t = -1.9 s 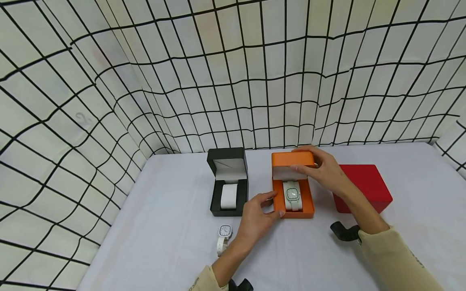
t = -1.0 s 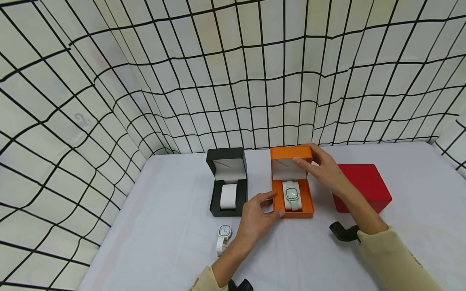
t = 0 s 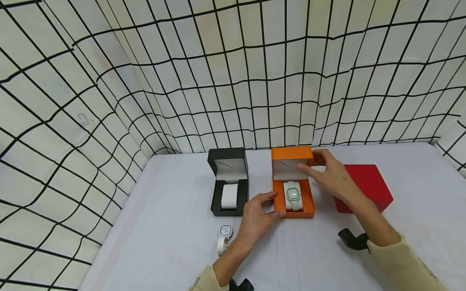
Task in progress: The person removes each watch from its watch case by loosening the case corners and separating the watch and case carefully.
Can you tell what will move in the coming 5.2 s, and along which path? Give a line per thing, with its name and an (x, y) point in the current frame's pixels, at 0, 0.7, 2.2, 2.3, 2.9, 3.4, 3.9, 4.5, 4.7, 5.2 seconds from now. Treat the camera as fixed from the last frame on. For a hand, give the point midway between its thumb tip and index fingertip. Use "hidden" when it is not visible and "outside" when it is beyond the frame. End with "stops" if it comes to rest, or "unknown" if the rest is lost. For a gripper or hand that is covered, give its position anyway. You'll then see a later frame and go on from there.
right hand: (295, 159) (297, 177) (282, 192) stops

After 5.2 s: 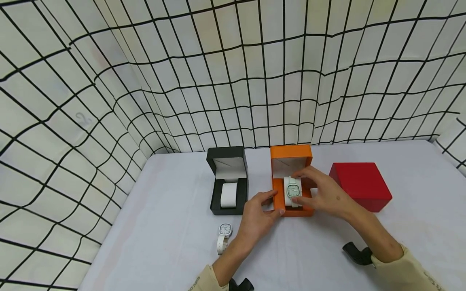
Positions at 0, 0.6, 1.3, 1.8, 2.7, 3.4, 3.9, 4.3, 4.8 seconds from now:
left hand: (271, 200) (271, 200) (270, 196) (275, 187) (277, 184) (278, 186) stops

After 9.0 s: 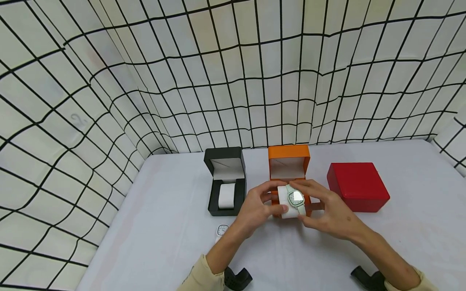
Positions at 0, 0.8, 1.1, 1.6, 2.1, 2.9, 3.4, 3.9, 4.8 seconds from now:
pale green wristwatch: (296, 199) (297, 202) (298, 201) (298, 201) (298, 199) (300, 198) (303, 196) (306, 197) (304, 205)
right hand: (284, 200) (284, 202) (285, 202) (285, 196) (286, 195) (288, 194) (291, 192) (293, 192) (292, 197)

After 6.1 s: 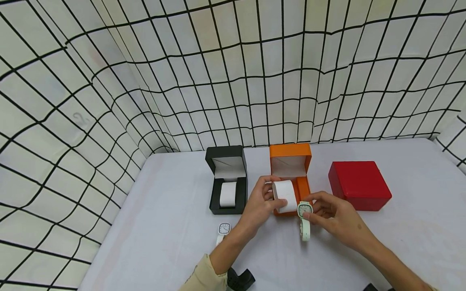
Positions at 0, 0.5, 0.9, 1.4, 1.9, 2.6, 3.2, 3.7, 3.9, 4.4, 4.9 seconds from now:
pale green wristwatch: (305, 215) (303, 219) (302, 226) (303, 231) stops
white watch cushion: (285, 196) (285, 196) (285, 196) (285, 196) (286, 196) (286, 197) (286, 197) (286, 196) (287, 196) (294, 195) (298, 196)
left hand: (273, 190) (273, 189) (273, 189) (273, 189) (273, 189) (273, 190) (274, 190) (274, 189) (276, 189) (281, 188) (283, 190)
right hand: (294, 206) (292, 213) (290, 219) (290, 225) (288, 229) (288, 228) (296, 222) (297, 220) (297, 216) (296, 200) (297, 195)

